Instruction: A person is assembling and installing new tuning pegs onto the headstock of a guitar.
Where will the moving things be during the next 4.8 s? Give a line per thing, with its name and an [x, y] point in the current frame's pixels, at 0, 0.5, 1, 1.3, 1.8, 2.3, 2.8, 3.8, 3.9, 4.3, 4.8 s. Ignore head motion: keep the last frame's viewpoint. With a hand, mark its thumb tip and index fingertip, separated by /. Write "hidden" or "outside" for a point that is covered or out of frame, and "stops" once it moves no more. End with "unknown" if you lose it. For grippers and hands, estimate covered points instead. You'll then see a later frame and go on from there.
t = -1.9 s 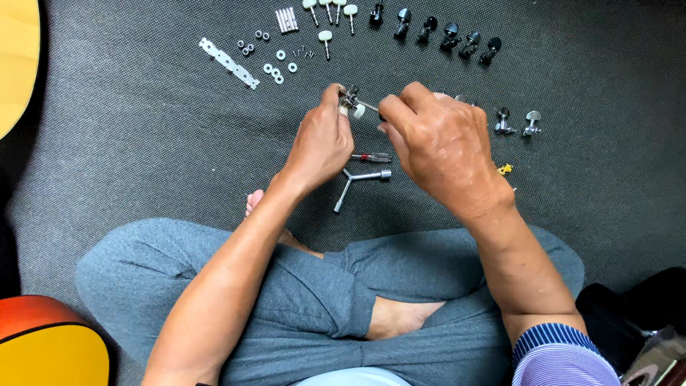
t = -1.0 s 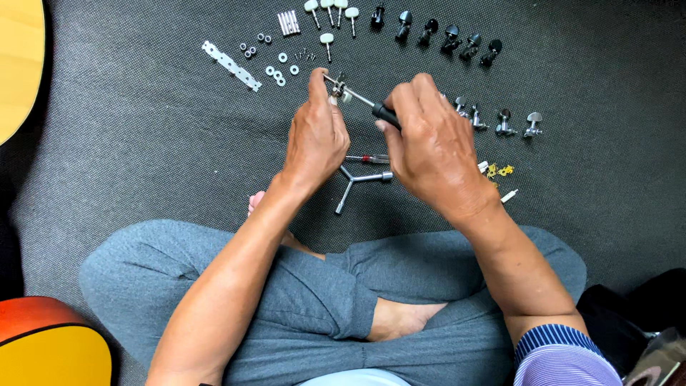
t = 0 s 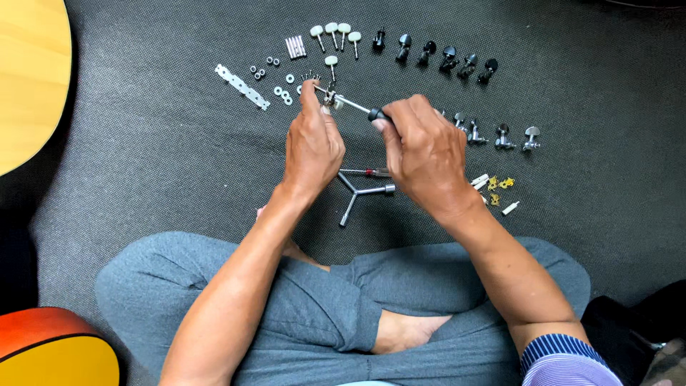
black-handled screwdriver: [373, 114] [366, 113] [366, 114] [367, 111] [365, 109] [363, 111] [367, 110] [366, 112] [365, 112] [359, 116] [363, 118]
left hand: [321, 113]/[317, 80] [315, 111]/[310, 80] [313, 112]/[310, 82] [317, 115]/[313, 83] [314, 116]/[308, 83] [311, 113]/[305, 80] [312, 114]/[303, 79] [318, 116]/[313, 81] [317, 118]/[312, 81] [312, 117]/[304, 78] [315, 119]/[306, 82]
right hand: [377, 123]/[384, 117] [379, 116]/[373, 112] [378, 118]/[370, 112] [379, 118]/[373, 117] [378, 115]/[371, 113] [367, 126]/[376, 104] [372, 124]/[375, 111] [372, 121]/[372, 115] [370, 121]/[371, 116] [365, 126]/[365, 112] [368, 130]/[363, 121]

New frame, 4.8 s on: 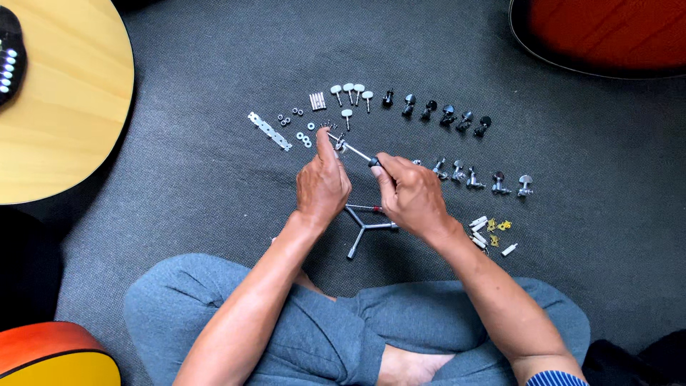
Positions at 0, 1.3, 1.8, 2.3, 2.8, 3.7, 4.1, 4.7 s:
black-handled screwdriver: [372, 161] [353, 195] [362, 199] stops
metal tuner plate with white knob: [340, 145] [319, 139] [316, 141] [326, 140] [352, 146] [359, 150] stops
white-knobbed tuning key: [346, 116] [346, 116] [346, 116] [352, 131] [397, 163] [377, 162] [376, 163] [365, 164]
left hand: [331, 160]/[325, 129] [311, 121]/[319, 117] [308, 122]/[317, 115] [324, 130]/[327, 112] [349, 146]/[349, 126] [353, 164]/[368, 151] [354, 166]/[370, 150] [349, 154]/[363, 157]
right hand: [377, 170]/[373, 163] [362, 183]/[363, 183] [352, 139]/[348, 123] [355, 136]/[360, 132] [405, 165]/[396, 153] [373, 161]/[370, 154] [372, 161]/[368, 152] [360, 167]/[353, 163]

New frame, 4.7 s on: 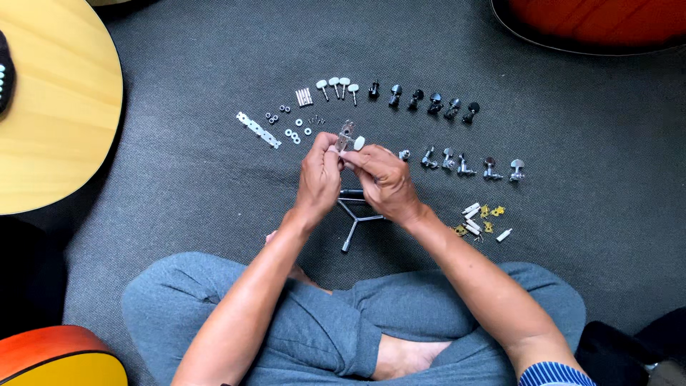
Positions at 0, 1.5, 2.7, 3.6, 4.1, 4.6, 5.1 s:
right hand: [345, 161]/[337, 158] [349, 163]/[342, 153] [354, 162]/[350, 172] [347, 169]/[344, 153] [347, 169]/[345, 157] [351, 163]/[351, 175] [348, 160]/[347, 163]

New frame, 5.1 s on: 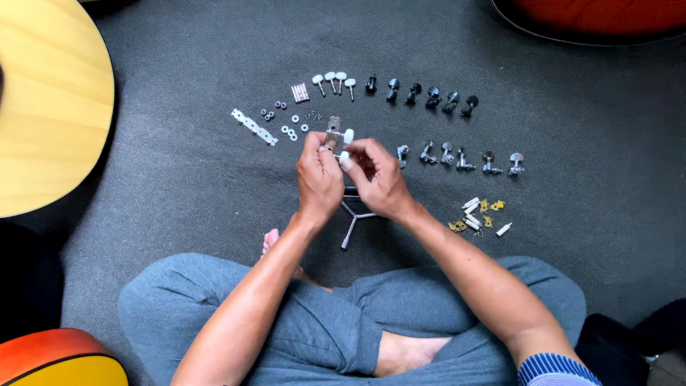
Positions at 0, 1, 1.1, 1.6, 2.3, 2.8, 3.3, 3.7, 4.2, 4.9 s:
metal tuner plate with white knob: [332, 143] [336, 145] [336, 145] [333, 141] [336, 144] [336, 144] [336, 144] [336, 144] [324, 133] [260, 104]
white-knobbed tuning key: [344, 159] [345, 160] [344, 160] [344, 156] [345, 158] [345, 159] [346, 159] [345, 159] [334, 149] [279, 111]
left hand: [320, 148]/[334, 143] [324, 153]/[339, 147] [325, 153]/[338, 147] [321, 150]/[335, 145] [324, 152]/[337, 145] [325, 153]/[339, 146] [326, 153]/[339, 146] [324, 153]/[338, 147] [314, 143]/[329, 139] [262, 109]/[274, 104]
right hand: [346, 155]/[345, 159] [345, 164]/[346, 165] [347, 160]/[348, 170] [347, 155]/[343, 164] [350, 154]/[347, 166] [349, 154]/[347, 172] [351, 154]/[348, 174] [350, 155]/[347, 173] [350, 153]/[351, 163] [366, 143]/[363, 147]

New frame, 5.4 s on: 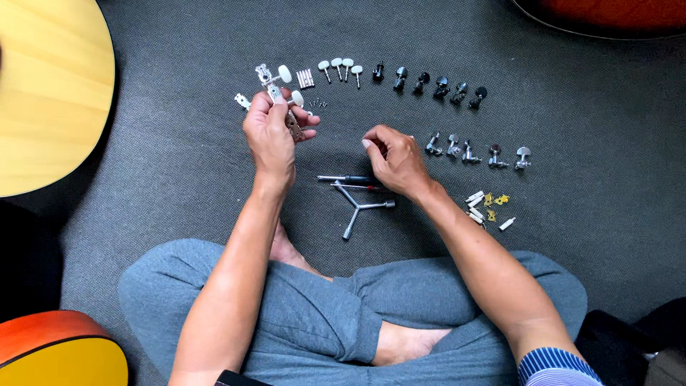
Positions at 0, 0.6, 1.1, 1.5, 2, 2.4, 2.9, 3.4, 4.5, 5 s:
metal tuner plate with white knob: [279, 102] [284, 104] [290, 106] [284, 109] [209, 108] [211, 92] [201, 94] [217, 93] [262, 132] [277, 157]
white-knobbed tuning key: [296, 99] [300, 100] [306, 101] [302, 105] [225, 99] [228, 85] [216, 85] [236, 92] [274, 114] [290, 146]
small metal string post: hidden hidden hidden hidden hidden hidden [302, 82] [318, 77] hidden [322, 153]
left hand: [280, 98]/[289, 94] [283, 100]/[294, 95] [289, 102]/[299, 97] [284, 105]/[292, 99] [209, 107]/[218, 100] [209, 92]/[223, 76] [195, 85]/[213, 72] [215, 88]/[229, 77] [260, 110]/[266, 116] [274, 143]/[281, 142]
right hand: [365, 141]/[364, 141] [362, 144]/[361, 144] [361, 155]/[354, 151] [357, 165]/[350, 154] [343, 144]/[352, 145] [292, 100]/[294, 97] [303, 78]/[299, 80] [322, 79]/[319, 68] unknown

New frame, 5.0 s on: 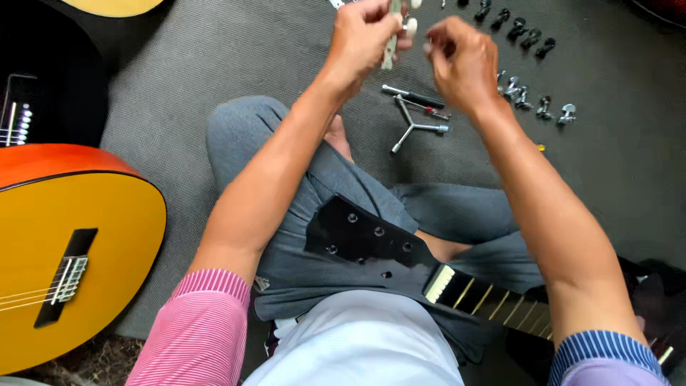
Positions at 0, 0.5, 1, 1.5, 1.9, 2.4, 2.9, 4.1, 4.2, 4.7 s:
metal tuner plate with white knob: [392, 36] [411, 88] [421, 94] [431, 94] [429, 92] [432, 99] [431, 105] [435, 95] [435, 93] [433, 83]
white-knobbed tuning key: [411, 27] [428, 88] [438, 98] [446, 99] [444, 102] [446, 108] [447, 109] hidden hidden hidden
small metal string post: [429, 47] [428, 102] [437, 109] hidden hidden hidden hidden hidden hidden hidden
left hand: [396, 21]/[404, 20] [419, 80]/[424, 80] [429, 88]/[434, 91] [438, 90]/[446, 81] [431, 82]/[448, 73] [436, 88]/[449, 78] [435, 96]/[439, 90] [438, 92]/[435, 81] [442, 88]/[437, 80] [433, 69]/[441, 90]
right hand: [427, 43]/[428, 38] [429, 97]/[431, 89] [434, 101]/[437, 100] [443, 89]/[443, 79] [432, 98]/[435, 84] [431, 101]/[434, 88] [429, 108]/[432, 95] [439, 86]/[434, 91] [441, 81]/[435, 86] [440, 74]/[433, 78]

